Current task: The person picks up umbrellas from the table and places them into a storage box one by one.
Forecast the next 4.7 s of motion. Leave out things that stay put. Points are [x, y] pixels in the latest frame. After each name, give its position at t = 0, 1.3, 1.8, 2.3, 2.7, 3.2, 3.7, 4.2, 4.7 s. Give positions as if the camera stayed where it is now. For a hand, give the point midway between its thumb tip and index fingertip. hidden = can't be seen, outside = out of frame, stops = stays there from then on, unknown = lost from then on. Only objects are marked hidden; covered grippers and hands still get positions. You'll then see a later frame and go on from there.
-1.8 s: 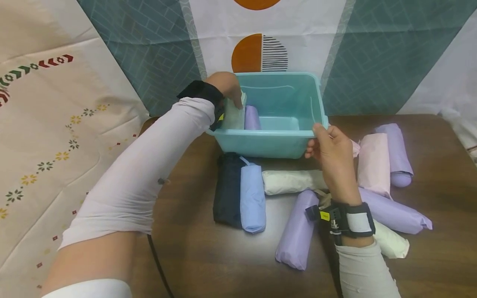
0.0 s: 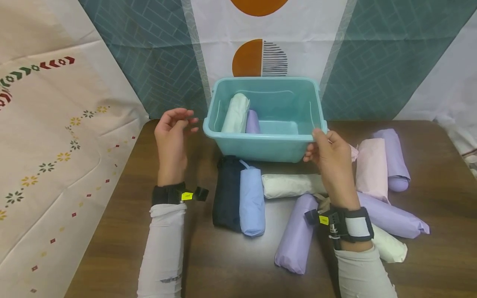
black folded umbrella: [227, 193] [228, 194] [209, 188] [194, 164] [189, 146] [195, 154] stops
left hand: [184, 115] [227, 171] [208, 164] [191, 139] [186, 132] [193, 136] [201, 141] [204, 143] [205, 144]

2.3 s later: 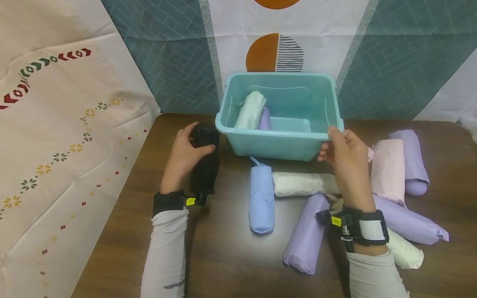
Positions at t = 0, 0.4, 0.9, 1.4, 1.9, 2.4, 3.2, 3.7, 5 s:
black folded umbrella: [205, 159] [201, 140] [206, 149] [206, 149] [206, 148] [208, 147] [194, 147] [194, 143] [245, 59]
left hand: [202, 134] [197, 127] [204, 131] [211, 136] [215, 138] [215, 139] [197, 131] [196, 124] [259, 35]

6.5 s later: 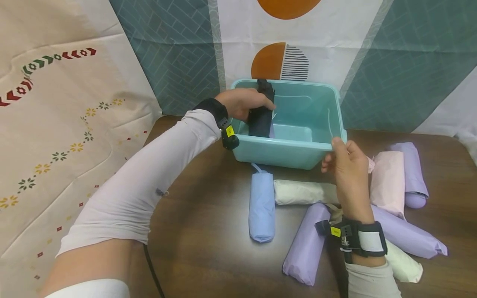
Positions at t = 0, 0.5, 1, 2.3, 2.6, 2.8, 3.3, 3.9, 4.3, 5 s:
black folded umbrella: [261, 113] [266, 113] [272, 116] [293, 130] stops
left hand: [266, 104] [270, 107] [273, 113] [276, 91] [276, 86] [269, 90] [237, 110] [232, 144] [251, 169] [258, 182]

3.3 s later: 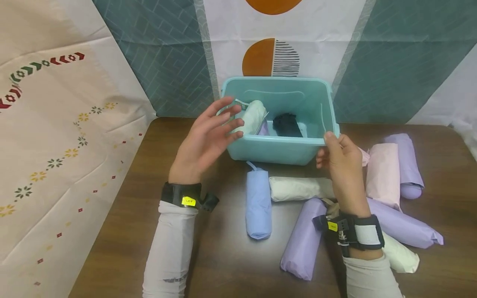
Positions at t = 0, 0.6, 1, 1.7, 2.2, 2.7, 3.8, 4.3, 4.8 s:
light blue folded umbrella: [258, 204] [258, 204] [258, 204] [259, 207] [258, 215] [258, 215] [234, 167] [221, 168] [220, 170]
left hand: [228, 108] [224, 142] [246, 167] [254, 180] [254, 186] [261, 177] [235, 147] [214, 144] [217, 155]

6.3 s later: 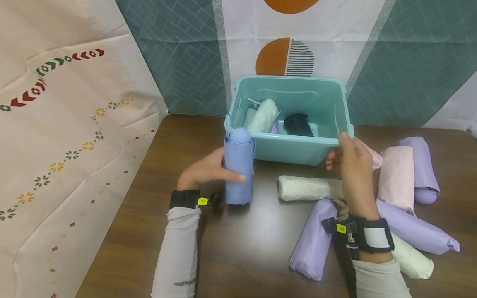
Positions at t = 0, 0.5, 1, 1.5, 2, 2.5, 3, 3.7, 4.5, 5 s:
light blue folded umbrella: [238, 167] [220, 141] [213, 135] [219, 123] [236, 85] [243, 89] [248, 96] [250, 102] [253, 109] [256, 109]
left hand: [246, 165] [228, 130] [218, 125] [226, 112] [241, 73] [253, 76] [252, 84] [250, 90] [248, 103] [244, 115]

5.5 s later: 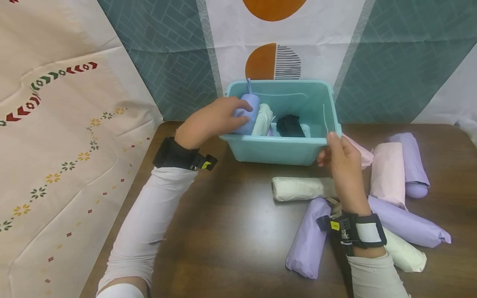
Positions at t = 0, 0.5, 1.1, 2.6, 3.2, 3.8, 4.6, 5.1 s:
cream white folded umbrella: [304, 189] [304, 189] [304, 189] [268, 184] [267, 185] [268, 185] [267, 184] [264, 181]
left hand: [247, 115] [234, 122] [233, 166] [251, 184] [268, 186] [274, 188] [273, 186] [269, 182]

